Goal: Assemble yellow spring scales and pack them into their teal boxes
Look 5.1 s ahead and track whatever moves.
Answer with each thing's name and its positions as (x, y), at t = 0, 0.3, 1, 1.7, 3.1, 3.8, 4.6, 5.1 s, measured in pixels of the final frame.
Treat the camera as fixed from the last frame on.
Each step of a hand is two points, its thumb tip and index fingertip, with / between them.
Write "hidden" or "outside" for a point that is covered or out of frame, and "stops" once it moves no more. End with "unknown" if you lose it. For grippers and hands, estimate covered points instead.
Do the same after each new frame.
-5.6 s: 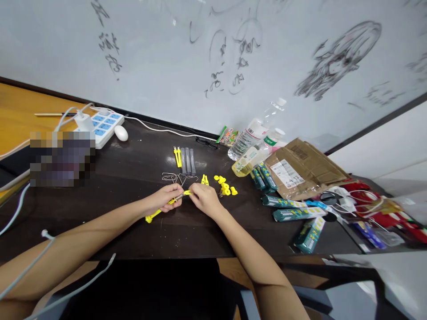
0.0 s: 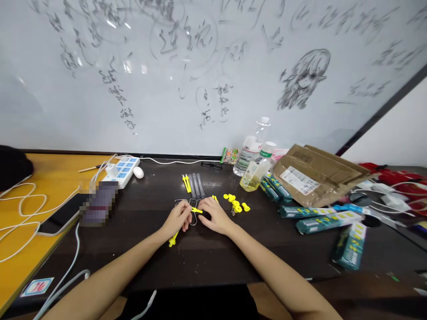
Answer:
clear plastic scale tube: (200, 185) (200, 185) (200, 185) (200, 183) (209, 192) (203, 198) (198, 206) (203, 201)
left hand: (193, 206)/(190, 212) (197, 213)/(194, 217) (201, 216)/(203, 217) (192, 205)/(188, 207) (191, 205)/(192, 207) (188, 200)/(193, 198) (181, 198)/(189, 198) (186, 200)/(192, 201)
right hand: (199, 215)/(198, 214) (202, 206)/(203, 212) (208, 199)/(207, 206) (200, 189)/(203, 182) (200, 200)/(202, 196) (197, 205)/(197, 201) (187, 220)/(185, 214) (189, 219)/(187, 214)

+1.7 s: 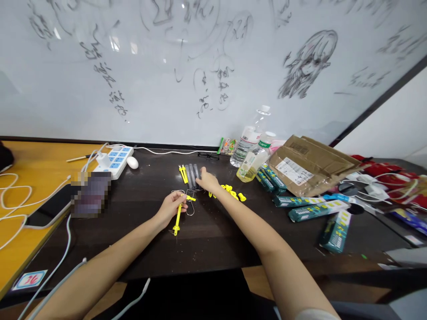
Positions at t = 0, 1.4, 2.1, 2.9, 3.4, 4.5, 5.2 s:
yellow plunger rod with spring and hook: (179, 216) (177, 216) (176, 219) (178, 218) (179, 219) (199, 193) (203, 193)
clear plastic scale tube: (197, 174) (207, 183) (201, 188) (197, 197) (201, 192) (208, 186) (211, 186)
left hand: (189, 195)/(185, 198) (188, 195)/(189, 198) (185, 191)/(190, 189) (179, 189)/(186, 189) (183, 191)/(189, 192) (189, 198)/(188, 208) (193, 206)/(195, 213)
right hand: (197, 180)/(200, 173) (198, 191)/(199, 186) (194, 196)/(195, 191) (184, 211)/(182, 205) (187, 210)/(184, 204) (197, 196)/(195, 194) (199, 195)/(196, 196)

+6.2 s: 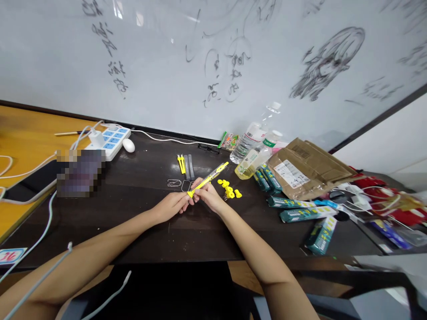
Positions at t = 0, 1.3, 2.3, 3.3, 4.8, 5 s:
left hand: (189, 196)/(191, 206) (190, 197)/(191, 205) (189, 198)/(190, 206) (191, 197)/(187, 197) (191, 188)/(187, 204) (194, 190)/(189, 203)

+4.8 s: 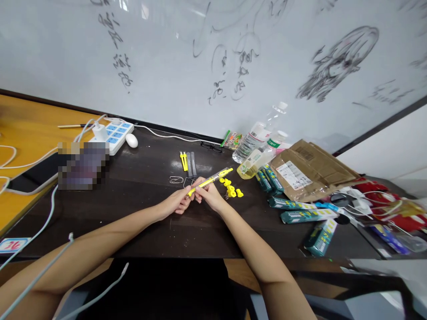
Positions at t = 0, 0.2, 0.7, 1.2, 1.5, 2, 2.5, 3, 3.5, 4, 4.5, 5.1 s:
yellow plunger rod with spring and hook: (202, 185) (203, 185) (202, 186) (202, 184) (202, 186) (198, 187) (184, 170) (180, 172) (184, 179) (185, 181) (184, 181) (181, 179)
clear plastic scale tube: (211, 180) (212, 179) (213, 180) (211, 180) (211, 180) (207, 182) (191, 167) (189, 168) (192, 178) (194, 180) (192, 181) (190, 180)
small yellow nut: hidden hidden hidden hidden hidden hidden hidden (228, 186) (223, 181) (221, 179) (215, 183) (209, 182)
left hand: (194, 185)/(189, 201) (196, 188)/(191, 200) (192, 187)/(187, 199) (194, 195)/(189, 198) (193, 198)/(187, 197) (191, 194)/(187, 198) (174, 173)/(169, 183) (169, 173)/(166, 183) (172, 175)/(166, 185) (174, 176)/(168, 186) (174, 177)/(171, 184) (172, 170)/(167, 181)
right hand: (195, 188)/(194, 188) (198, 185)/(196, 187) (199, 184)/(199, 185) (198, 184)/(198, 187) (195, 186)/(200, 189) (191, 187)/(195, 192) (215, 187)/(212, 184) (231, 198)/(228, 196) (223, 187)/(225, 186) (221, 181)/(225, 179) (215, 183)/(218, 183) (212, 181)/(212, 184)

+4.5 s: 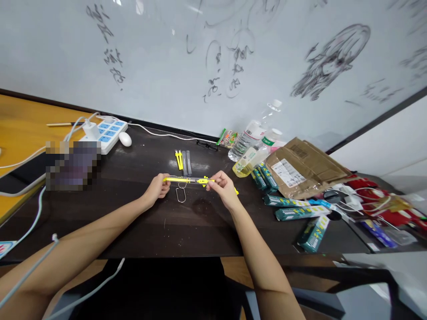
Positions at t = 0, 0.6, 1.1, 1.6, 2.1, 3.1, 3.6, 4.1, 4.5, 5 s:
small yellow nut: (209, 181) (204, 180) (200, 174) (201, 174) (203, 176) hidden hidden hidden hidden hidden
yellow end cap: hidden (228, 188) (226, 186) (221, 177) (214, 177) (210, 180) (209, 179) (208, 180) stops
left hand: (169, 176)/(165, 183) (167, 169)/(161, 180) (163, 168)/(158, 179) (164, 168)/(159, 179) stops
right hand: (209, 182)/(213, 181) (207, 179)/(207, 182) (224, 184)/(228, 184) (222, 175)/(223, 173) (214, 181)/(218, 175) (211, 182)/(214, 177) (210, 182)/(214, 178) (209, 185)/(214, 179) (210, 181)/(213, 178) (210, 178)/(209, 180)

